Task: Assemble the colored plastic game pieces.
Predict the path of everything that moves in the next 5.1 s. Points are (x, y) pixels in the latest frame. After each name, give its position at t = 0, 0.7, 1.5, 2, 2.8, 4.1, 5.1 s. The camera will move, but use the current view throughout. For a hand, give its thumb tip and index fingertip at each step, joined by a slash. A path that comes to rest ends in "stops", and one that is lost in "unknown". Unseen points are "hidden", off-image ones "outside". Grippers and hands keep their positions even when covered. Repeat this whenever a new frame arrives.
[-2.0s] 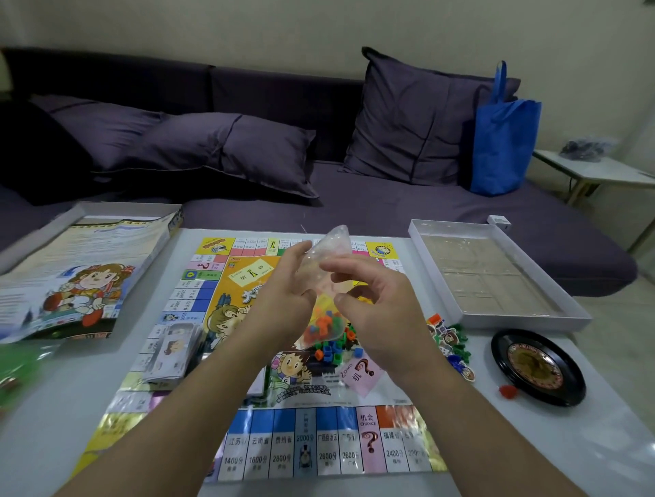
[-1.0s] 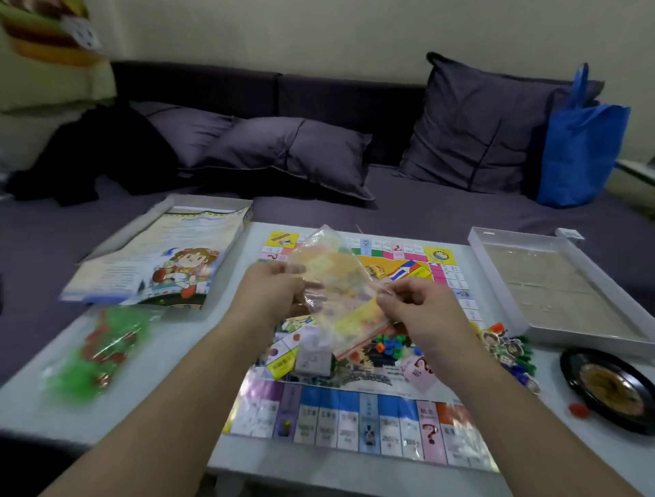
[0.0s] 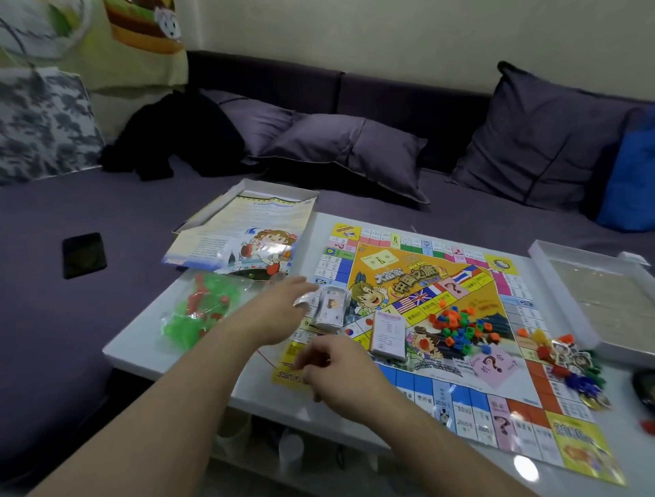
stack of blue plastic pieces: hidden hidden hidden hidden (465, 320) (488, 297) (470, 301)
small blue plastic piece: hidden hidden hidden hidden (471, 334) (491, 295) hidden
left hand: (305, 303)/(318, 280) (402, 304)/(412, 299) (475, 333)/(474, 331) (454, 336)/(460, 330) (460, 320)/(462, 320) (490, 306)/(492, 296) (469, 305)/(465, 300)
right hand: (311, 368)/(294, 368) (426, 340)/(411, 335) (493, 349)/(491, 341) (492, 337)/(492, 330) (471, 330)/(476, 332) (495, 294)/(483, 289) (485, 312)/(482, 304)

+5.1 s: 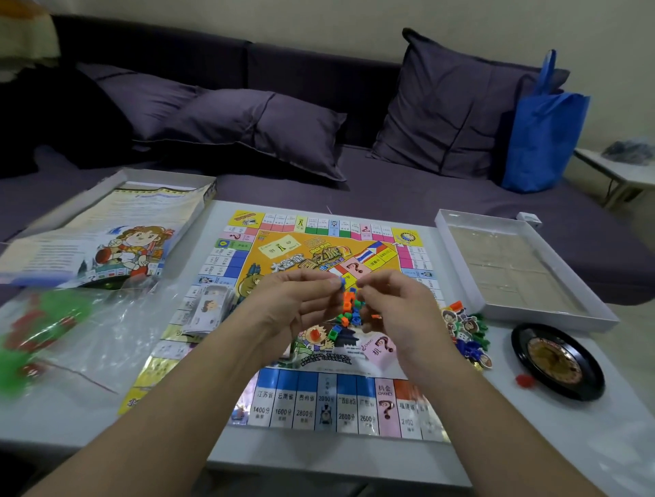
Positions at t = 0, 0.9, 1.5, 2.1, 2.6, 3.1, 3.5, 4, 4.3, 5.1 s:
stack of blue plastic pieces: (341, 286) (340, 286) (342, 287) (324, 279) (325, 286) (338, 289) (347, 291) (341, 289) (334, 290) (327, 294)
small blue plastic piece: (359, 292) (346, 278) (344, 280) hidden hidden hidden hidden hidden hidden hidden
left hand: (338, 291)/(338, 286) (335, 292)/(342, 287) (342, 289)/(349, 287) (320, 287)/(323, 282) (323, 287)/(323, 285) (335, 294)/(340, 293) (344, 295)/(350, 292) (341, 293)/(348, 291) (334, 293)/(335, 285) (325, 297)/(328, 290)
right hand: (364, 294)/(357, 286) (349, 283)/(344, 275) (351, 280)/(346, 278) (372, 302)/(358, 296) (355, 325)/(357, 328) (355, 289)/(354, 280) (352, 293)/(352, 279) (350, 293)/(344, 278) (390, 299)/(374, 287) (354, 302)/(355, 302)

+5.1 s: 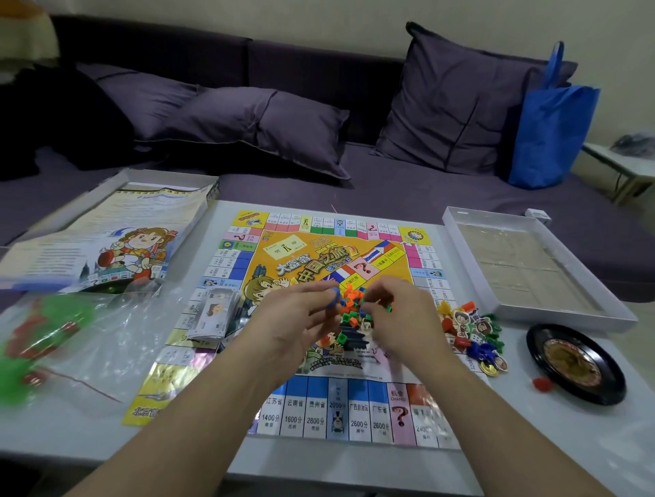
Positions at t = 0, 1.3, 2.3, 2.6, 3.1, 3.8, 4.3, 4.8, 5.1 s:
stack of blue plastic pieces: (337, 296) (353, 307) (347, 299) (361, 298) (364, 302) (334, 300) stops
left hand: (335, 299)/(337, 293) (354, 308)/(362, 302) (340, 304)/(343, 295) (357, 304)/(366, 299) (356, 312)/(360, 298) (335, 301)/(339, 293) stops
right hand: (364, 305)/(365, 305) (360, 306)/(362, 301) (358, 295)/(352, 291) (365, 289)/(360, 288) (363, 301)/(355, 291) (366, 301)/(365, 296) (367, 303)/(366, 297) (365, 305)/(361, 302) (366, 296)/(360, 299)

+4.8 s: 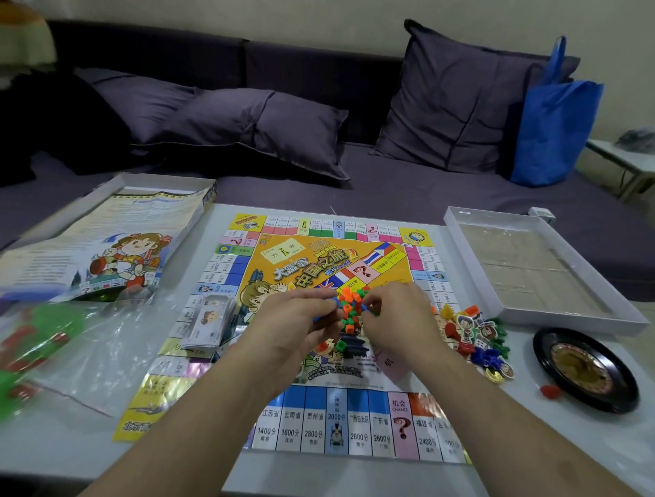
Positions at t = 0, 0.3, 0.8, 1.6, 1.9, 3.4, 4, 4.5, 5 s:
stack of blue plastic pieces: (335, 306) (334, 306) (349, 299) (345, 299) (337, 308) (341, 312) (339, 308) (346, 300) (344, 307)
small blue plastic piece: (365, 306) (363, 305) (354, 296) (351, 293) (352, 291) (354, 300) (360, 287) (357, 292) (368, 286)
left hand: (331, 310)/(337, 302) (331, 310)/(335, 302) (342, 305)/(347, 296) (343, 301)/(341, 296) (348, 301)/(347, 297) (341, 310)/(347, 308) (353, 295)/(364, 300) (355, 301)/(359, 314) (342, 302)/(363, 297)
right hand: (365, 310)/(361, 307) (366, 301)/(360, 304) (362, 301)/(351, 296) (353, 301)/(354, 290) (352, 297)/(356, 292) (358, 308)/(344, 293) (359, 296)/(351, 280) (364, 299)/(352, 286) (364, 296)/(365, 285)

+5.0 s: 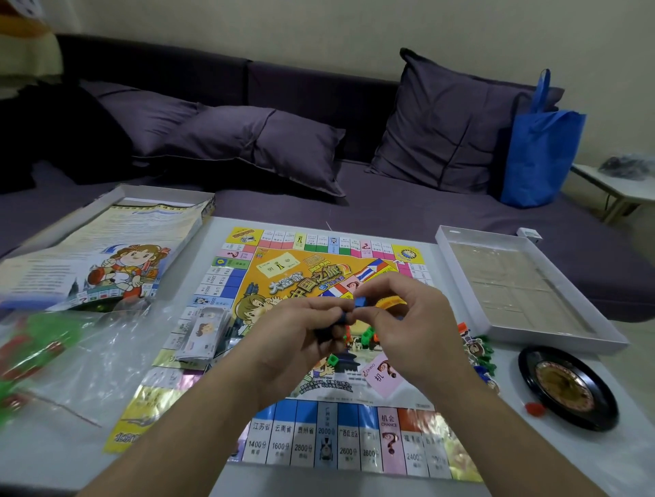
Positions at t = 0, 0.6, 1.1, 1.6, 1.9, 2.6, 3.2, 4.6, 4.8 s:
stack of blue plastic pieces: (337, 322) (346, 325) (345, 323) (333, 320) (313, 322) (318, 324) (332, 312) (294, 313) (292, 313)
small blue plastic piece: (359, 302) (357, 320) (353, 319) (342, 310) hidden hidden hidden hidden hidden
left hand: (335, 317)/(355, 313) (346, 333)/(349, 317) (343, 332)/(348, 318) (336, 320)/(346, 311) (328, 310)/(331, 312) (332, 315)/(338, 314) (333, 316)/(348, 308) (304, 296)/(309, 303) (303, 295)/(306, 302)
right hand: (355, 312)/(357, 302) (352, 331)/(357, 315) (356, 326)/(357, 318) (390, 310)/(371, 288) (398, 328)/(382, 308) (354, 302)/(343, 298) (346, 309)/(332, 287) (367, 316)/(356, 310) (358, 313)/(348, 302)

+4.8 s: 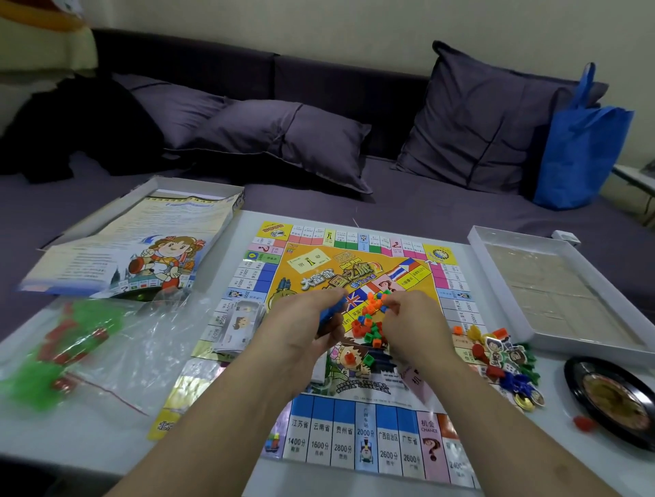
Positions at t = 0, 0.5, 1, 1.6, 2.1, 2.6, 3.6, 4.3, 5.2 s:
stack of blue plastic pieces: (333, 310) (330, 308) (329, 308) (341, 309) (355, 311) (352, 315) (352, 306) (358, 316) (366, 321)
small blue plastic piece: hidden hidden hidden (363, 294) (369, 295) (361, 298) (391, 286) (379, 298) (377, 312)
left hand: (345, 293)/(346, 300) (342, 292)/(343, 299) (341, 290)/(339, 296) (344, 301)/(353, 297) (363, 302)/(371, 299) (358, 307)/(375, 303) (363, 294)/(373, 294) (367, 305)/(378, 302) (364, 316)/(377, 314)
right hand: (393, 313)/(381, 301) (367, 303)/(363, 303) (371, 317)/(360, 315) (369, 299)/(367, 286) (377, 299)/(372, 289) (370, 302)/(365, 295) (393, 291)/(385, 277) (382, 304)/(377, 282) (385, 319)/(372, 301)

